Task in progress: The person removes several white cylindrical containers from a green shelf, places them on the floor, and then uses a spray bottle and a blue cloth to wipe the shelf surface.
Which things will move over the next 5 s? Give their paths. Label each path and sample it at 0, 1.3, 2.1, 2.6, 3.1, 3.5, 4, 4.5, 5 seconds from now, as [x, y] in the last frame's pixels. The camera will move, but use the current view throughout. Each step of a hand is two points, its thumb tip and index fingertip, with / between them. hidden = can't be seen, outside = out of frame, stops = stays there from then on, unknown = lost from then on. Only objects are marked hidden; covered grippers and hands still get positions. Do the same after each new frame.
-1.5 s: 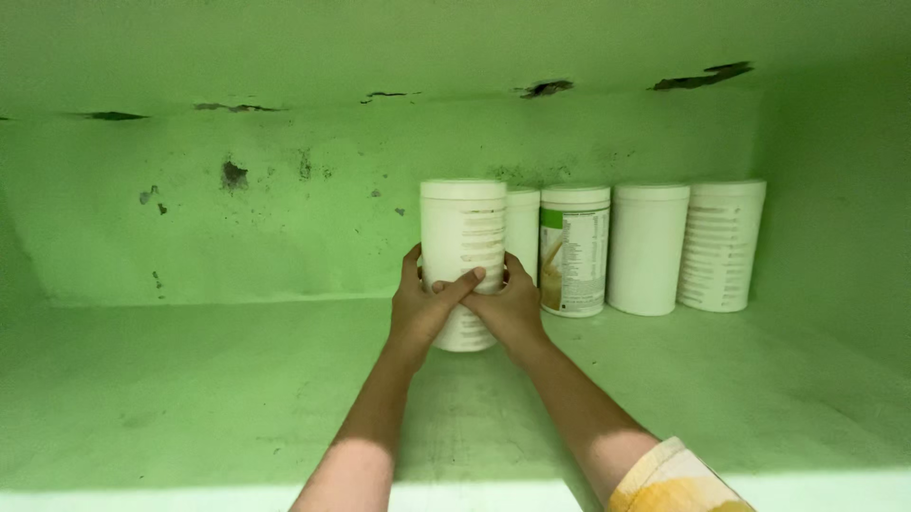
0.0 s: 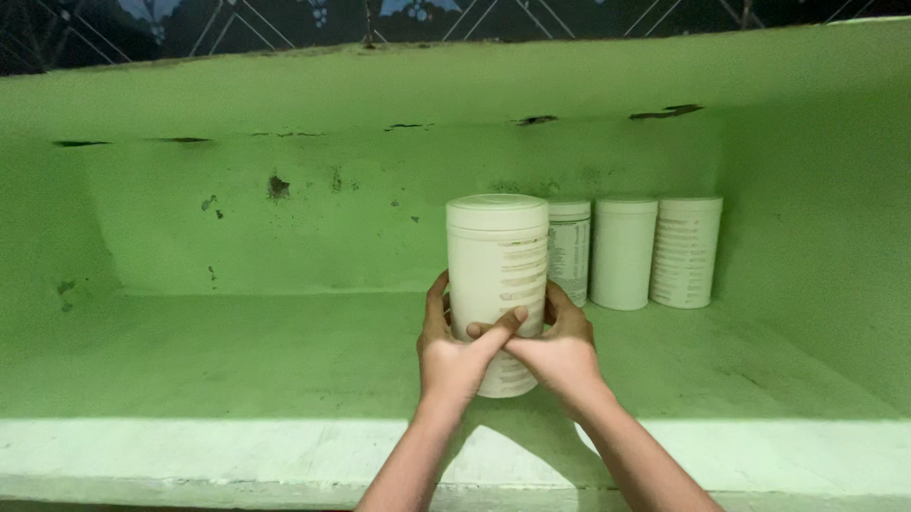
white container with faded print: [498, 296] [735, 477] outside outside outside outside outside outside outside
left hand: [521, 318]/[451, 271] [732, 468]/[565, 342] outside outside outside outside outside outside outside
right hand: [482, 331]/[525, 282] [628, 472]/[649, 382] outside outside outside outside outside outside outside

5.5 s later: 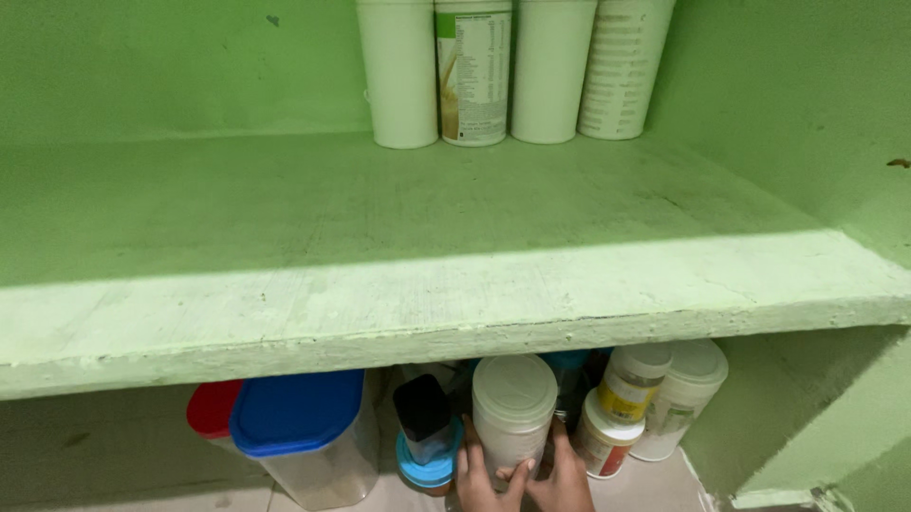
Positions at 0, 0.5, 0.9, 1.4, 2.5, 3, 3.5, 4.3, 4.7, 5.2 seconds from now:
white container with faded print: [512, 418] [507, 418] [498, 428] [480, 434] [504, 438] [504, 438] [504, 438] [504, 438] [504, 438] hidden
left hand: [527, 464]/[465, 420] [521, 455]/[469, 418] [521, 455]/[476, 423] [517, 461]/[482, 444] [508, 454]/[470, 430] [519, 423]/[492, 384] [542, 369]/[521, 326] [460, 62]/[459, 85] [349, 29]/[360, 66] [308, 23]/[324, 62]
right hand: [502, 471]/[552, 408] [505, 456]/[545, 404] [509, 453]/[545, 403] [515, 456]/[539, 410] [516, 457]/[558, 405] [563, 408]/[570, 365] [643, 329]/[641, 274] [834, 48]/[753, 55] [663, 19]/[600, 59] [525, 14]/[493, 58]

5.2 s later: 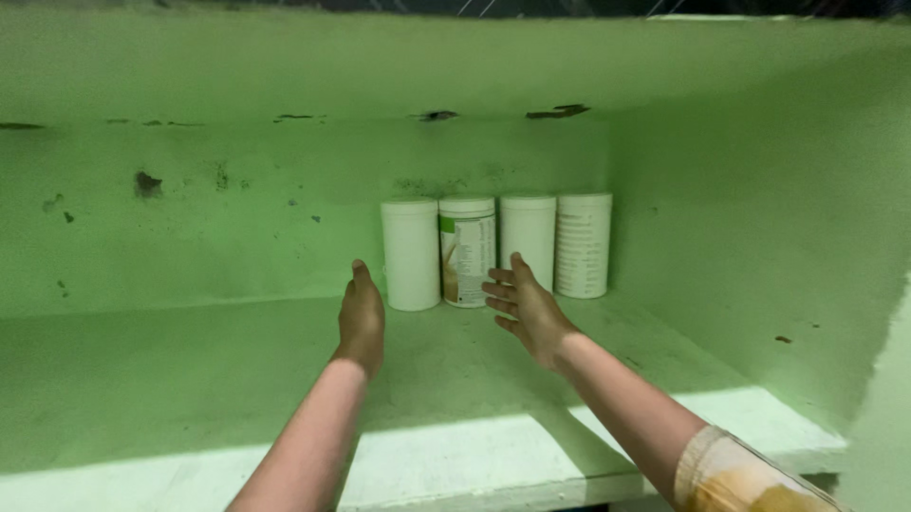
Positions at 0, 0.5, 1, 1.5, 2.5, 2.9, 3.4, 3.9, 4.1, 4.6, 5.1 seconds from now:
left hand: [358, 262]/[361, 274] [381, 266]/[387, 279] [391, 267]/[397, 281] [403, 264]/[394, 278] [374, 266]/[382, 275] [380, 265]/[383, 275] [372, 262]/[370, 286] [399, 262]/[381, 277] [426, 283]/[374, 274] [428, 298]/[368, 272] [431, 318]/[365, 284]
right hand: [518, 257]/[493, 272] [480, 257]/[462, 274] [465, 253]/[461, 266] [452, 255]/[457, 262] [446, 254]/[449, 265] [435, 261]/[443, 268] [409, 279]/[448, 265] [402, 302]/[449, 258] [397, 308]/[438, 259] [392, 317]/[435, 263] [389, 338]/[434, 277]

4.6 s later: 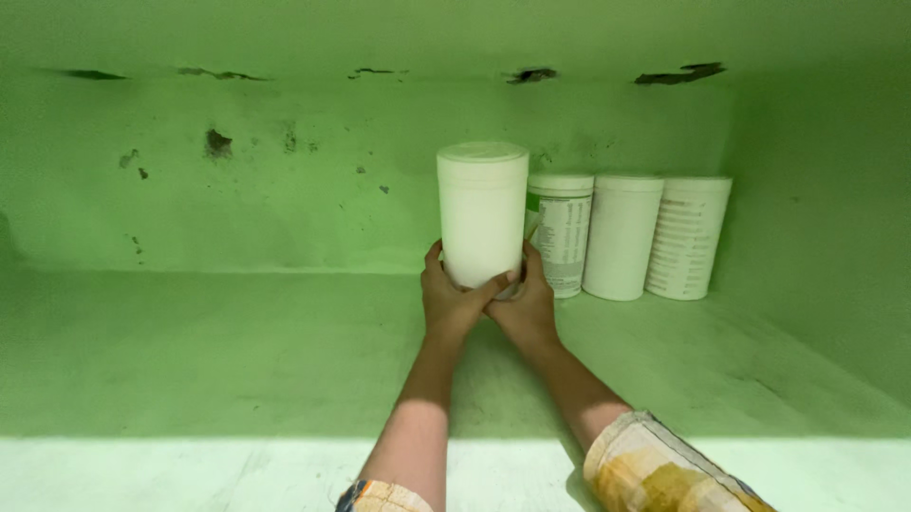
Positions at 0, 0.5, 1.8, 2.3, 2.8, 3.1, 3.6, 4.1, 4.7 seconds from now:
plain white container: [483, 223] [489, 241] [555, 394] outside hidden hidden outside outside outside
left hand: [510, 277]/[441, 241] [524, 303]/[443, 256] [598, 488]/[443, 355] outside/[455, 413] outside outside outside outside outside
right hand: [468, 294]/[518, 237] [469, 321]/[524, 254] [481, 502]/[595, 362] outside/[628, 422] outside outside outside outside outside

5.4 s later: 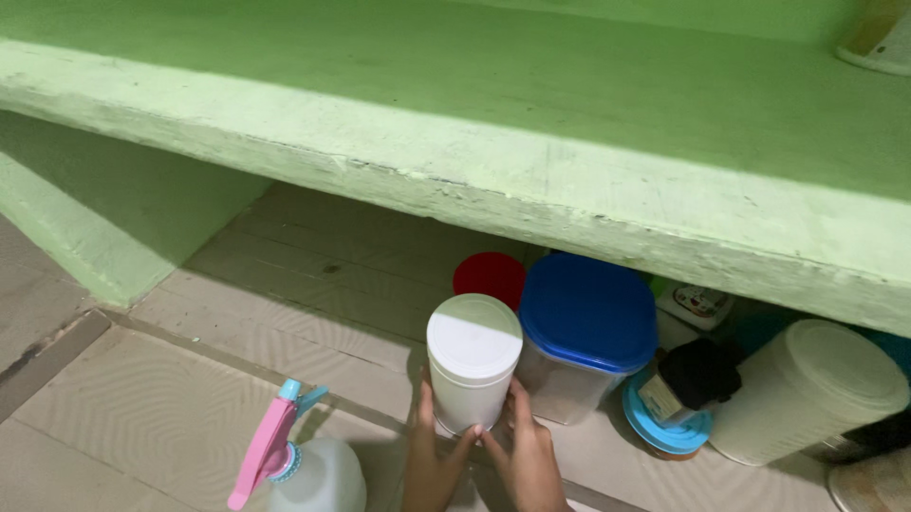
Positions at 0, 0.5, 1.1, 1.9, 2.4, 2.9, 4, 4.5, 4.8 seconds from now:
plain white container: [471, 367] [519, 356] [519, 356] [519, 356] [519, 356] [519, 356] hidden hidden hidden
left hand: [480, 426]/[422, 374] [462, 398]/[422, 358] [484, 332]/[457, 294] outside outside outside outside outside outside
right hand: [479, 430]/[511, 375] [508, 405]/[526, 359] [585, 336]/[591, 295] outside unknown

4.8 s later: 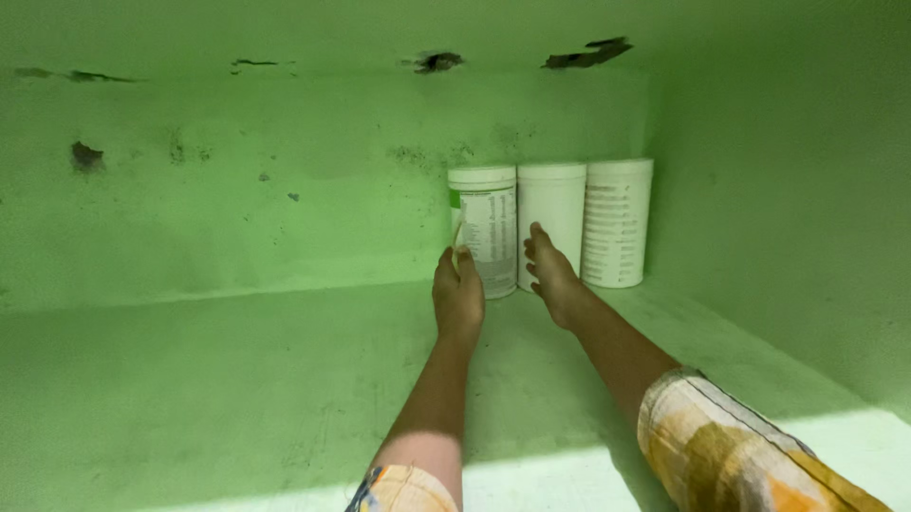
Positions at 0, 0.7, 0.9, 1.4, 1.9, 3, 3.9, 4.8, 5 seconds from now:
white container with green nutrition label: [484, 232] [478, 233] [473, 236] [474, 237] [472, 241] [475, 243] [473, 239] [479, 257] [472, 260]
left hand: [462, 248]/[447, 249] [446, 238]/[436, 256] [451, 239]/[442, 263] [459, 237]/[465, 249] [449, 235]/[447, 249] [440, 237]/[444, 256] [474, 244]/[425, 245] [476, 268]/[429, 255] [464, 274]/[419, 256]
right hand: [538, 228]/[532, 243] [516, 228]/[511, 235] [513, 231]/[509, 239] [512, 229]/[506, 237] [510, 232]/[504, 235] [507, 231]/[510, 248] [485, 231]/[500, 239] [494, 261]/[508, 257] [484, 277]/[507, 258]

